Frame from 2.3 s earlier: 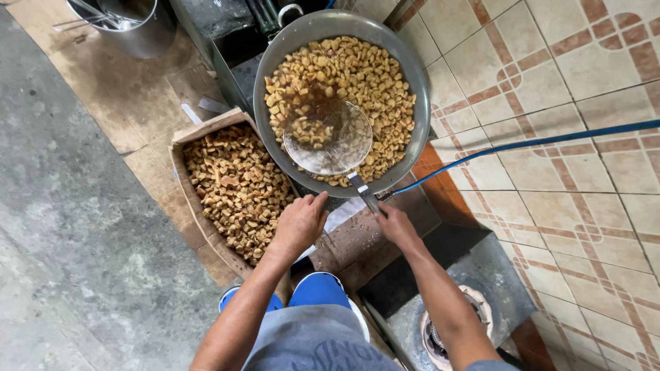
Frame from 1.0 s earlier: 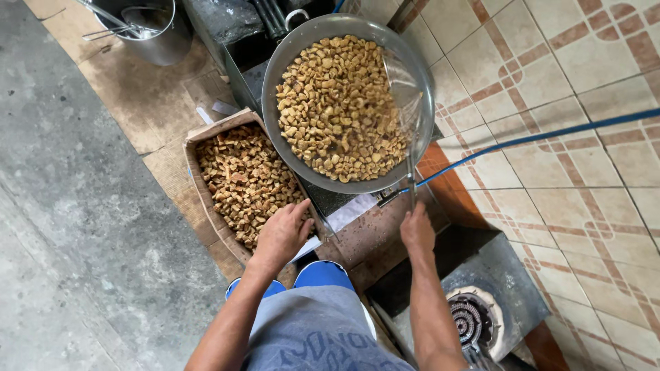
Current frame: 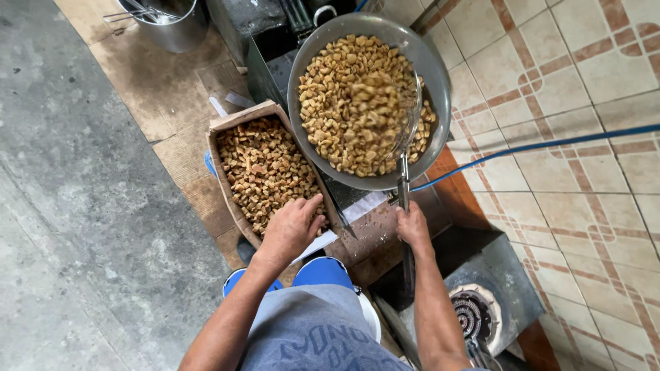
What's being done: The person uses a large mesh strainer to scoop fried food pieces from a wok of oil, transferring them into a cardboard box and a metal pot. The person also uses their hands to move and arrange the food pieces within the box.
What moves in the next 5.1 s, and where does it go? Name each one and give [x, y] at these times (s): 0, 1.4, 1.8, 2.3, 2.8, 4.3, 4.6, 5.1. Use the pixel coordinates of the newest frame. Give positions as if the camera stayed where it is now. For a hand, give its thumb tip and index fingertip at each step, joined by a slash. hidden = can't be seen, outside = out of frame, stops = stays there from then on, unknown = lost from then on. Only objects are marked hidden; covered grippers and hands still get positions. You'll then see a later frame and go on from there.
long-handled wire mesh strainer: [408, 132] [421, 110] [408, 129] [401, 129] [408, 78] [410, 97] [451, 97] [422, 96]
left hand: [321, 220]/[318, 197] [364, 240]/[357, 219] [361, 237]/[353, 217] [359, 241]/[351, 222] [376, 239]/[368, 219] [357, 225]/[349, 205] [340, 206]/[334, 184] [304, 167]/[308, 145]
right hand: [398, 210]/[398, 211] [461, 158]/[458, 156] [476, 201]/[477, 189] [442, 190]/[442, 191] [475, 127]/[479, 121] [440, 188]/[445, 176] [431, 190]/[440, 188] [390, 155]/[388, 160]

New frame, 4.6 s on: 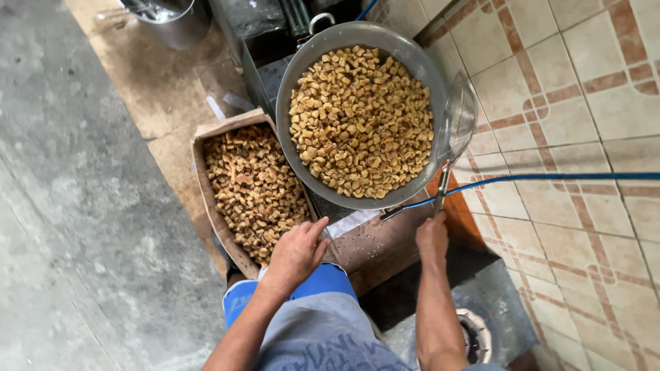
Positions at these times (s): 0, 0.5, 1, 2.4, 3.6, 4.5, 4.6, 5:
long-handled wire mesh strainer: [456, 126] [425, 124] [413, 97] [443, 108] [441, 168] [439, 79] [427, 88] [420, 97]
left hand: [328, 242]/[325, 218] [293, 203]/[299, 179] [280, 187]/[289, 165] [285, 75]/[304, 69] [290, 46]/[311, 48] outside outside outside
right hand: [429, 218]/[438, 216] [388, 182]/[385, 186] [375, 181]/[374, 178] [367, 153]/[377, 154] [338, 178]/[353, 191] [329, 88]/[340, 98] [331, 95]/[332, 100] [329, 106]/[340, 117]

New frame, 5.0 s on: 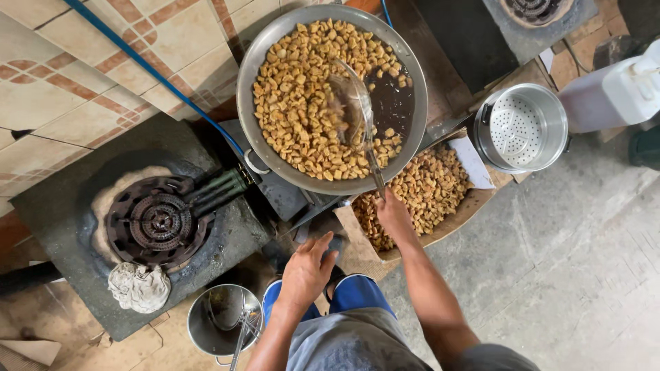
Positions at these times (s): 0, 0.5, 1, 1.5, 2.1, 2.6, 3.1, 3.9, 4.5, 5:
long-handled wire mesh strainer: [356, 111] [408, 135] [361, 149] [350, 131] [389, 146] [362, 157] [365, 164] [397, 114] [364, 75] [340, 95]
left hand: [335, 255]/[329, 234] [293, 260]/[292, 239] [260, 255]/[261, 235] [301, 253]/[302, 233] [378, 268]/[370, 251] [400, 282]/[363, 248] [405, 287]/[387, 264] [435, 242]/[425, 220] [416, 220]/[406, 199] [400, 209]/[389, 189]
right hand: [381, 200]/[384, 187] [370, 228]/[382, 220] [315, 218]/[318, 217] [350, 245]/[361, 227] [394, 235]/[392, 238] [373, 241]/[375, 238] [382, 250]/[385, 240] [442, 182]/[442, 169] [430, 135]/[429, 123] [411, 143]/[409, 130]

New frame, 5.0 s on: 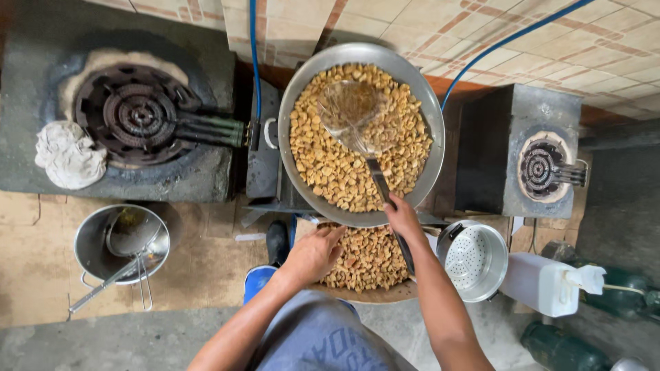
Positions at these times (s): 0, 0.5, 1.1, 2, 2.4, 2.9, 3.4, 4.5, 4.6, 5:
long-handled wire mesh strainer: [356, 124] [343, 134] [342, 149] [363, 168] [378, 181] [418, 175] [397, 134] [369, 165] [375, 166] [384, 166]
left hand: [339, 252]/[342, 228] [332, 228]/[333, 209] [335, 240]/[335, 218] [350, 261]/[347, 237] [356, 262]/[353, 236] [353, 255]/[352, 230] [340, 251]/[339, 227] [351, 253]/[351, 228] [353, 255]/[354, 229] [364, 262]/[360, 237]
right hand: [384, 204]/[390, 193] [389, 215]/[394, 197] [397, 228]/[401, 211] [414, 232]/[416, 216] [429, 249]/[431, 231] [445, 262]/[450, 249] [418, 210]/[424, 199] [409, 232]/[411, 216] [424, 233]/[425, 217] [409, 236]/[413, 222]

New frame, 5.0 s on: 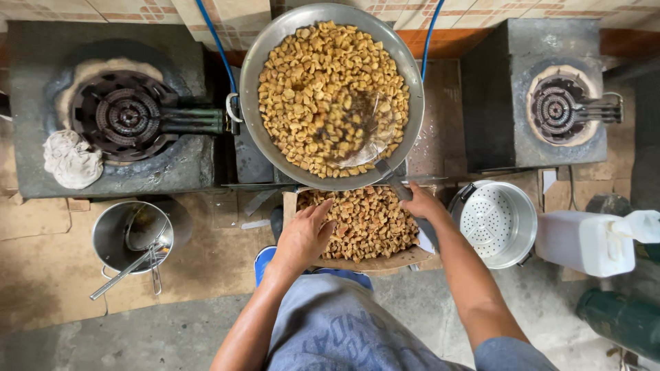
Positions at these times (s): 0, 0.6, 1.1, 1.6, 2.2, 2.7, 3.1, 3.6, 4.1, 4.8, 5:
long-handled wire mesh strainer: [365, 136] [379, 102] [399, 93] [371, 110] [350, 94] [348, 24] [339, 73] [356, 105] [350, 87] [389, 120] [386, 116]
left hand: [332, 225]/[326, 201] [326, 235]/[322, 212] [324, 236]/[318, 213] [329, 230]/[325, 205] [329, 230]/[325, 206] [319, 228]/[317, 205] [323, 231]/[319, 206] [330, 237]/[325, 214] [328, 242]/[323, 216] [305, 230]/[306, 207] [280, 218]/[285, 194]
right hand: [401, 203]/[405, 189] [420, 203]/[424, 199] [418, 154]/[426, 152] [424, 198]/[429, 192] [402, 162]/[409, 160] [430, 75]/[436, 65] [416, 104]/[419, 96] [452, 180]/[454, 177] [407, 168]/[415, 165] [367, 185]/[369, 190] [367, 191]/[368, 198]

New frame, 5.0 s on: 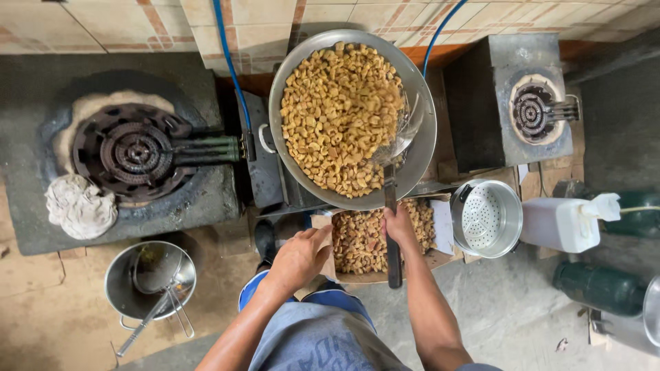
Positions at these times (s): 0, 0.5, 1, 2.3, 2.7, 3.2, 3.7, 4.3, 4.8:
long-handled wire mesh strainer: [398, 136] [380, 123] [404, 125] [356, 131] [382, 155] [441, 101] [399, 133] [379, 135] [413, 79]
left hand: [327, 251]/[327, 226] [318, 256]/[320, 229] [313, 267]/[315, 240] [266, 240]/[275, 214] [307, 252]/[311, 226] [345, 282]/[342, 254] [353, 321]/[345, 293] [383, 324]/[369, 301] [440, 283]/[425, 261]
right hand: [385, 208]/[385, 214] [374, 218]/[376, 221] [398, 228]/[406, 223] [330, 246]/[338, 244] [373, 238]/[377, 239] [448, 189]/[457, 188] [433, 210]/[439, 208] [413, 199]/[414, 200] [471, 156]/[477, 149]

